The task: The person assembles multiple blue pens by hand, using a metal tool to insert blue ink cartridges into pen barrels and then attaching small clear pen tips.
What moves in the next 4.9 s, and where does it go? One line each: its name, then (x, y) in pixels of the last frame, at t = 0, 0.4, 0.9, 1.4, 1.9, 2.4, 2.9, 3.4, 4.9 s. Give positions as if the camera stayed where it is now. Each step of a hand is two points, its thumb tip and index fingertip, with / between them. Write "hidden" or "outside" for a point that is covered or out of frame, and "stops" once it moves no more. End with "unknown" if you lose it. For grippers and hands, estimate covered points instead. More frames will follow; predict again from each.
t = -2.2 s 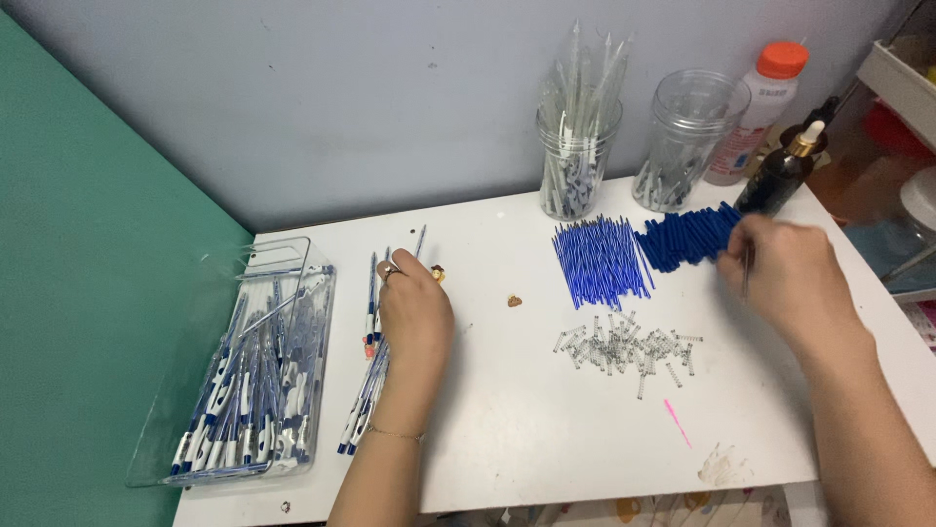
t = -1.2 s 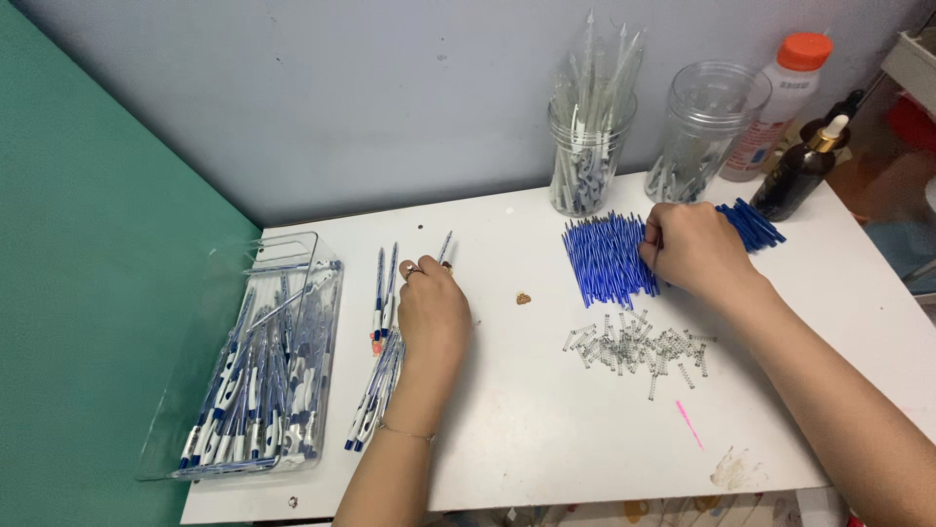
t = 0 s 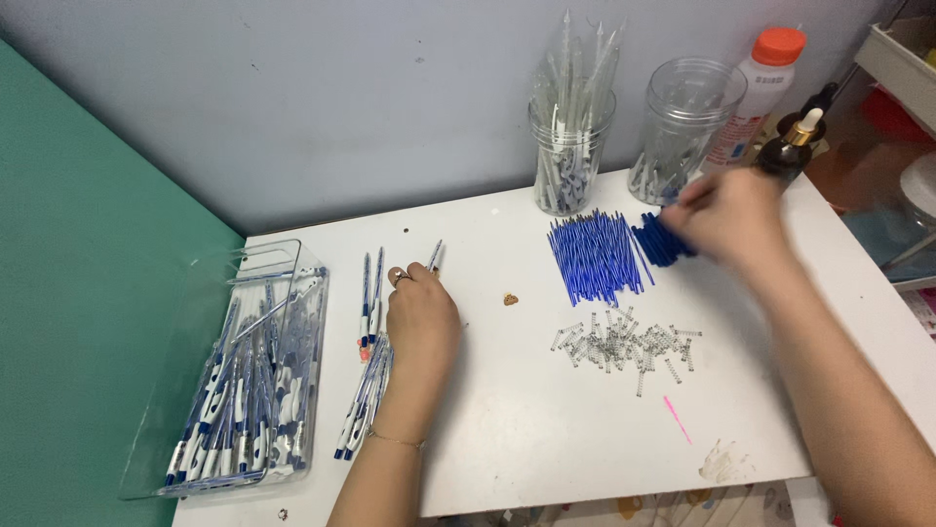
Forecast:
thin metal tool: hidden (727, 231) (679, 241) (608, 255) (616, 269) (636, 283) (581, 317) (587, 330) (577, 325)
clear pen barrel with white clip: (436, 259) (437, 264) (471, 233) (512, 231) (524, 237) (476, 231) (480, 236) (487, 235) (402, 215)
left hand: (422, 294)/(423, 285) (425, 296)/(425, 289) (452, 272)/(457, 245) (537, 290)/(520, 239) (550, 304)/(536, 252) (522, 277)/(492, 235) (528, 276)/(494, 245) (529, 282)/(502, 247) (467, 251)/(422, 224)
right hand: (668, 215)/(679, 208) (721, 223)/(724, 219) (718, 159)/(702, 153) (548, 259)/(542, 253) (556, 267)/(548, 268) (586, 249)/(567, 244) (534, 312)/(536, 295) (534, 312)/(531, 315) (539, 315)/(525, 320)

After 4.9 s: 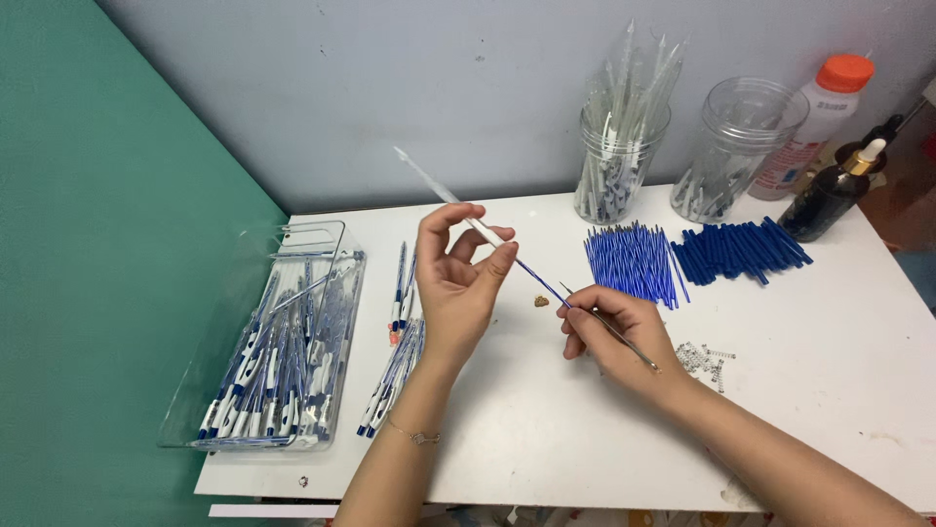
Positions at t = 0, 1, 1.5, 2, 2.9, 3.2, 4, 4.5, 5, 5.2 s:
thin metal tool: (611, 328) (696, 284) (669, 299) hidden hidden hidden (844, 136) (821, 157) (709, 237) (715, 262)
clear pen barrel with white clip: (453, 201) (584, 297) (578, 257) (568, 259) (565, 250) (567, 252) (769, 101) hidden hidden hidden
clear pen barrel with white clip: (447, 356) (447, 356) (447, 356) (447, 356) (447, 356) (447, 356) hidden hidden hidden (461, 238)
blue ink cartridge: (540, 281) (643, 200) (631, 226) hidden hidden hidden hidden hidden hidden hidden
dark blue pen plunger: hidden hidden (600, 286) (587, 282) (736, 229) hidden hidden hidden hidden hidden
left hand: (512, 243)/(471, 211) (594, 348)/(579, 349) (599, 304)/(596, 311) (587, 299)/(583, 308) (551, 288)/(561, 253) (554, 288)/(555, 273) (474, 342)/(463, 322) (447, 332)/(439, 309) (434, 325)/(425, 310) (466, 257)/(458, 246)
right hand: (573, 314)/(558, 318) (641, 241)/(630, 242) (608, 256)/(602, 267) (660, 280)/(660, 272) (737, 241)/(741, 245) (748, 227)/(753, 245) (829, 70)/(824, 65) (814, 117)/(832, 88) (691, 210)/(682, 180) (663, 231)/(639, 218)

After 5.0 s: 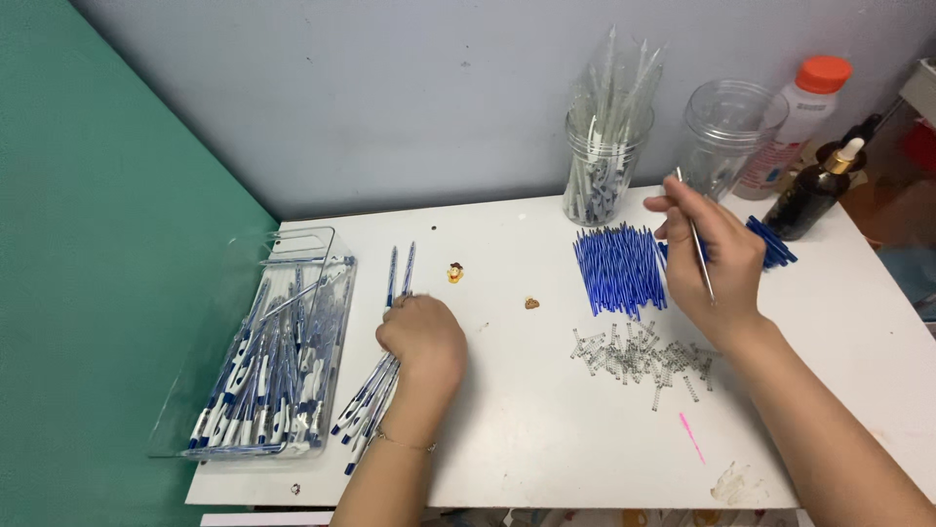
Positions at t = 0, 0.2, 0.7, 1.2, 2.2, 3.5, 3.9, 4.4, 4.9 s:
thin metal tool: (695, 237) (700, 261) (639, 268) (637, 272) (622, 315) (684, 283) (701, 269) (704, 265) (684, 276)
clear pen barrel with white clip: hidden (451, 242) (527, 279) (533, 283) (475, 265) hidden (524, 317) (518, 312) (569, 305)
dark blue pen plunger: hidden hidden (580, 326) (578, 335) (550, 311) hidden hidden hidden hidden
left hand: (427, 329)/(419, 314) (457, 261)/(450, 250) (510, 262)/(518, 241) (522, 267)/(530, 248) (450, 246)/(450, 222) (513, 287)/(514, 267) (508, 342)/(512, 332) (491, 357)/(500, 329) (583, 347)/(572, 334)
right hand: (676, 211)/(667, 182) (649, 232)/(626, 219) (594, 275)/(576, 284) (584, 284)/(573, 292) (563, 316)/(547, 322) (613, 259)/(598, 268) (630, 236)/(613, 243) (635, 236)/(616, 243) (619, 242)/(598, 246)

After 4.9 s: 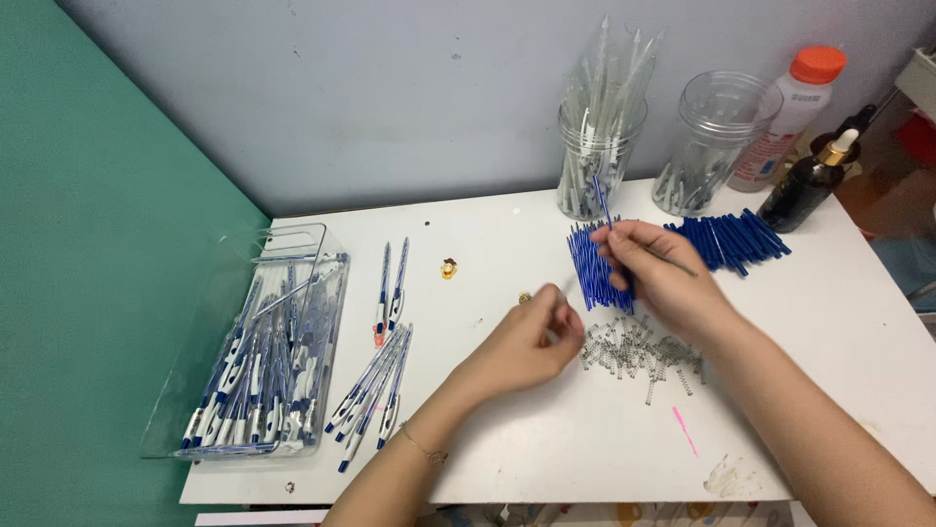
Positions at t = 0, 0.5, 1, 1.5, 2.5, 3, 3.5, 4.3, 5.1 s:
thin metal tool: (676, 266) (676, 261) hidden hidden (594, 302) (787, 151) (762, 190) (658, 252) (643, 255)
clear pen barrel with white clip: (562, 297) (537, 280) (563, 295) (540, 278) (555, 274) (782, 87) hidden hidden hidden
clear pen barrel with white clip: (383, 290) (383, 290) (383, 290) (383, 290) (383, 290) (383, 290) (443, 271) (539, 241) (545, 254)
blue ink cartridge: (603, 203) (643, 197) hidden hidden hidden hidden hidden hidden hidden
dark blue pen plunger: hidden (556, 283) (575, 302) (634, 219) hidden hidden hidden hidden hidden
left hand: (575, 339)/(565, 326) (554, 308)/(542, 306) (568, 324)/(558, 324) (566, 299)/(550, 301) (551, 276)/(548, 265) (403, 303)/(394, 280) (397, 302)/(374, 271) (565, 305)/(563, 250) (569, 320)/(571, 261)
right hand: (611, 234)/(590, 238) (627, 227)/(621, 239) (611, 248)/(630, 269) (627, 225)/(630, 222) (555, 297)/(546, 272) (776, 99)/(781, 126) (748, 154)/(766, 116) (604, 252)/(591, 262) (593, 260)/(588, 264)

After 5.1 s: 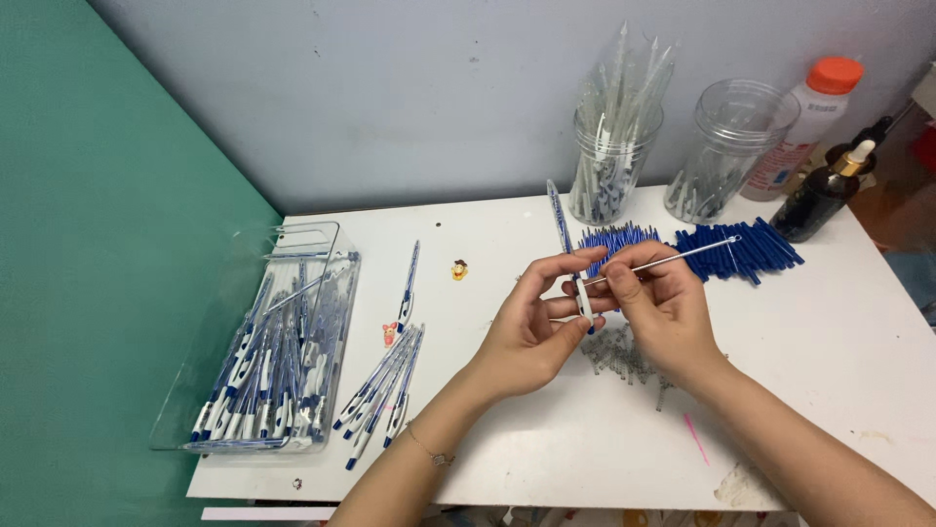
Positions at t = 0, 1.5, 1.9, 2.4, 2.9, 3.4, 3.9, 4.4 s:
thin metal tool: (663, 261) (820, 244) (837, 243) (798, 241) (717, 285) (643, 329) (671, 296) hidden
clear pen barrel with white clip: (570, 255) (717, 220) (736, 217) (704, 240) hidden hidden hidden hidden
blue ink cartridge: hidden (620, 275) (624, 288) (613, 314) (611, 295) (570, 259) (601, 286) (657, 214)
dark blue pen plunger: hidden (590, 296) (586, 316) hidden hidden hidden hidden (552, 301)
left hand: (586, 323)/(591, 264) (572, 303)/(562, 334) (568, 336)/(585, 342) (606, 332)/(617, 358) (597, 319)/(608, 345) (558, 292)/(574, 310) (588, 303)/(601, 326) (550, 316)/(570, 296)
right hand: (612, 264)/(606, 268) (780, 171)/(768, 170) (801, 168)/(786, 166) (755, 184)/(746, 187) (636, 266)/(629, 249) (635, 355)/(650, 347) (593, 299)/(593, 299) (650, 240)/(650, 242)

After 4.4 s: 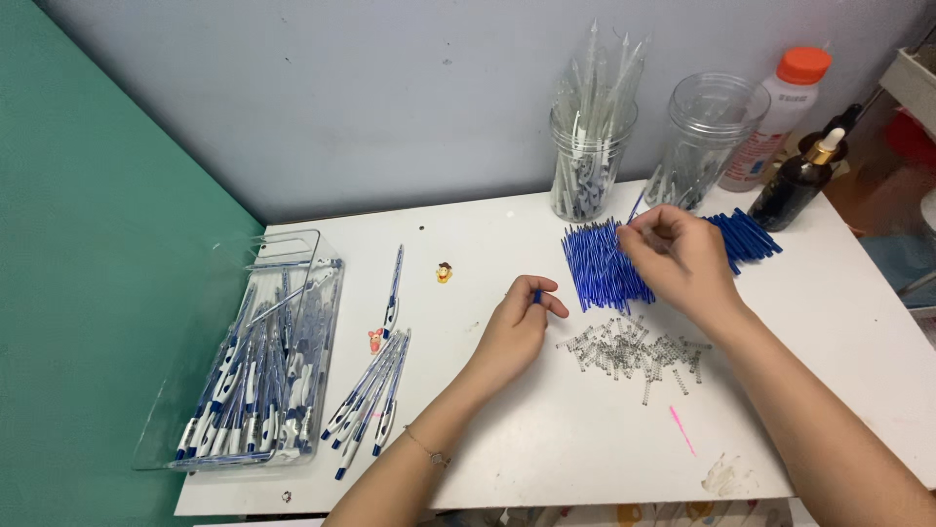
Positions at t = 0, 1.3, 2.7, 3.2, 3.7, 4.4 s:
thin metal tool: hidden (722, 258) (840, 109) (782, 169) (726, 226) (640, 282)
clear pen with blue refill and white clip: (393, 291) (393, 291) (393, 291) (393, 291) (399, 255) (522, 252)
blue ink cartridge: (636, 206) (591, 245) hidden hidden hidden hidden
dark blue pen plunger: (537, 297) (623, 241) hidden hidden hidden hidden
left hand: (535, 312)/(555, 291) (562, 294)/(555, 277) (637, 268)/(636, 231) (615, 263)/(618, 228) (424, 283)/(404, 268) (545, 315)/(539, 235)
right hand: (630, 233)/(630, 235) (642, 225)/(636, 217) (813, 30)/(785, 38) (746, 48)/(768, 33) (688, 178)/(688, 143) (587, 280)/(579, 282)

